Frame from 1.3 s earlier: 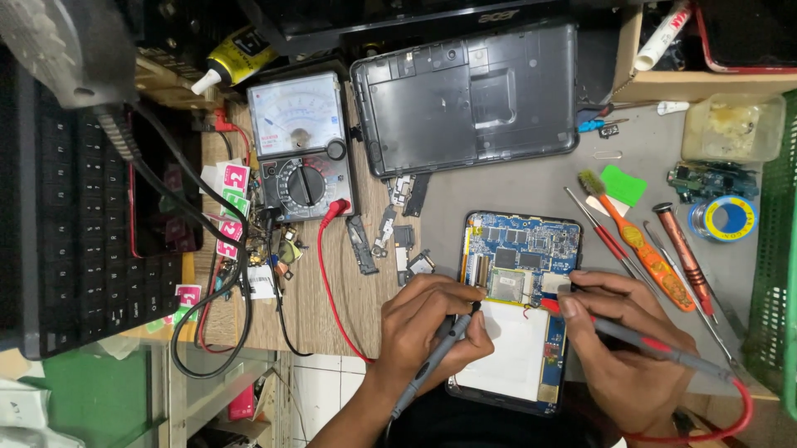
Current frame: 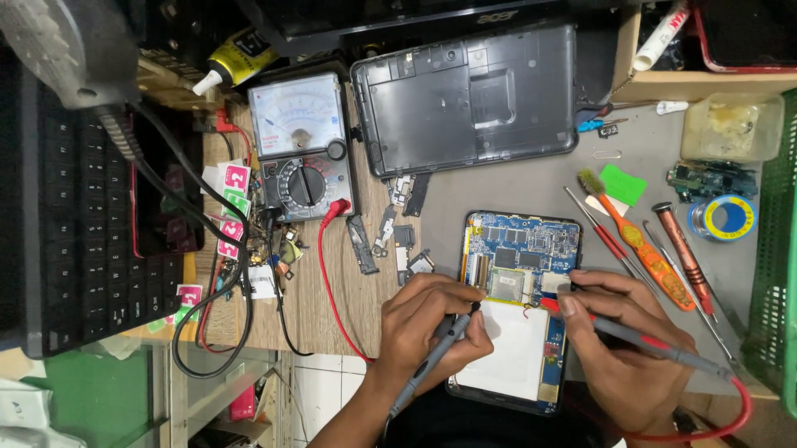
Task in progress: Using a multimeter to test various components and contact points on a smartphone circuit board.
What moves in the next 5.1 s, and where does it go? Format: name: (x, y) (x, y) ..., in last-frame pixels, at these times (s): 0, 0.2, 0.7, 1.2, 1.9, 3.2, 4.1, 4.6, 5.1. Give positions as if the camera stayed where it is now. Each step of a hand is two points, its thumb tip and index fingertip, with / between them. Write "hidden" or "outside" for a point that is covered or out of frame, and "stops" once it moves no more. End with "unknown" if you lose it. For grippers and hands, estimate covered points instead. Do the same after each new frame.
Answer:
grey multimeter probe with black tip: (432, 357) (432, 357) (431, 357) (430, 357) (431, 357) (442, 364) (324, 408) (254, 268) (299, 261)
grey multimeter probe with red tip: (633, 337) (631, 337) (631, 337) (631, 336) (632, 337) (621, 348) (707, 336) (656, 352) (645, 365)
left hand: (479, 314)/(463, 314) (477, 315)/(464, 314) (477, 315)/(464, 313) (477, 316)/(463, 316) (477, 314)/(464, 315) (477, 316)/(466, 315) (364, 323)/(360, 312) (257, 218)/(251, 176) (258, 233)/(311, 187)
right hand: (564, 297)/(566, 293) (569, 299)/(567, 294) (569, 297)/(567, 293) (568, 297)/(566, 294) (569, 298)/(568, 291) (556, 304)/(557, 301) (707, 347)/(676, 285) (615, 295)/(602, 285) (595, 314)/(589, 295)

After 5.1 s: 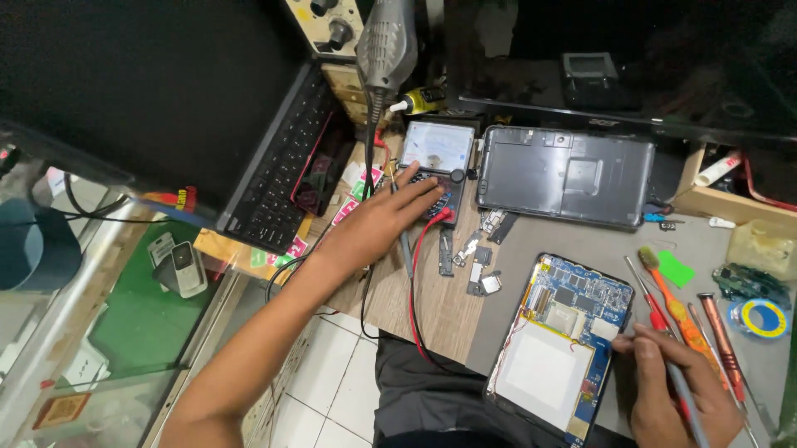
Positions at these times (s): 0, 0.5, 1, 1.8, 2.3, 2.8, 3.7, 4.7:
grey multimeter probe with black tip: (405, 243) (402, 230) (411, 226) (346, 321) (479, 346) (476, 348) (485, 335) (490, 346)
grey multimeter probe with red tip: (679, 383) (670, 388) (674, 394) (708, 384) (717, 377) (688, 378) (694, 367) (694, 371)
left hand: (382, 213)/(441, 191) (417, 209)/(433, 193) (433, 204)/(431, 198) (351, 297)/(363, 225) (531, 338)/(531, 301) (533, 333)/(528, 323) (532, 306)/(527, 290) (532, 316)/(527, 302)
right hand: (644, 332)/(639, 322) (630, 337)/(625, 332) (633, 345)/(621, 340) (688, 348)/(688, 314) (684, 340)/(659, 328) (641, 340)/(626, 335) (662, 327)/(651, 320) (657, 329)/(652, 318)

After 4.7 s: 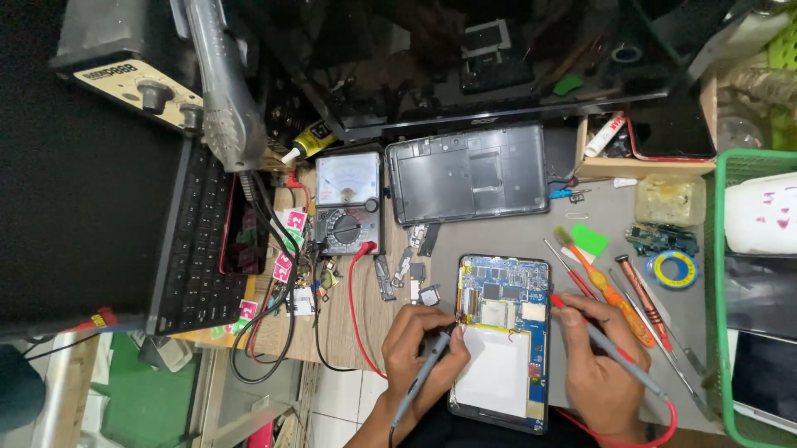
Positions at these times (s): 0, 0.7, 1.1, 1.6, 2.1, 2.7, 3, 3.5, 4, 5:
grey multimeter probe with black tip: (423, 372) (390, 336) (382, 307) (403, 322) (403, 323) (408, 336) (406, 336) (415, 333) stops
grey multimeter probe with red tip: (606, 345) (620, 346) (608, 341) (605, 345) (615, 343) (616, 342) (601, 341) (590, 338) stops
left hand: (458, 330)/(449, 319) (431, 313)/(438, 299) (376, 312)/(391, 258) (386, 319)/(444, 328) (412, 311)/(450, 303) (460, 325)/(452, 317) (458, 324)/(449, 315) (463, 320)/(459, 307) stops
right hand: (569, 313)/(567, 301) (588, 307)/(589, 295) (580, 306)/(580, 288) (573, 311)/(572, 286) (576, 312)/(579, 285) (565, 320)/(562, 303) (550, 316)/(550, 302) (542, 316)/(545, 307) (537, 314)/(537, 308) (537, 313)/(536, 308)

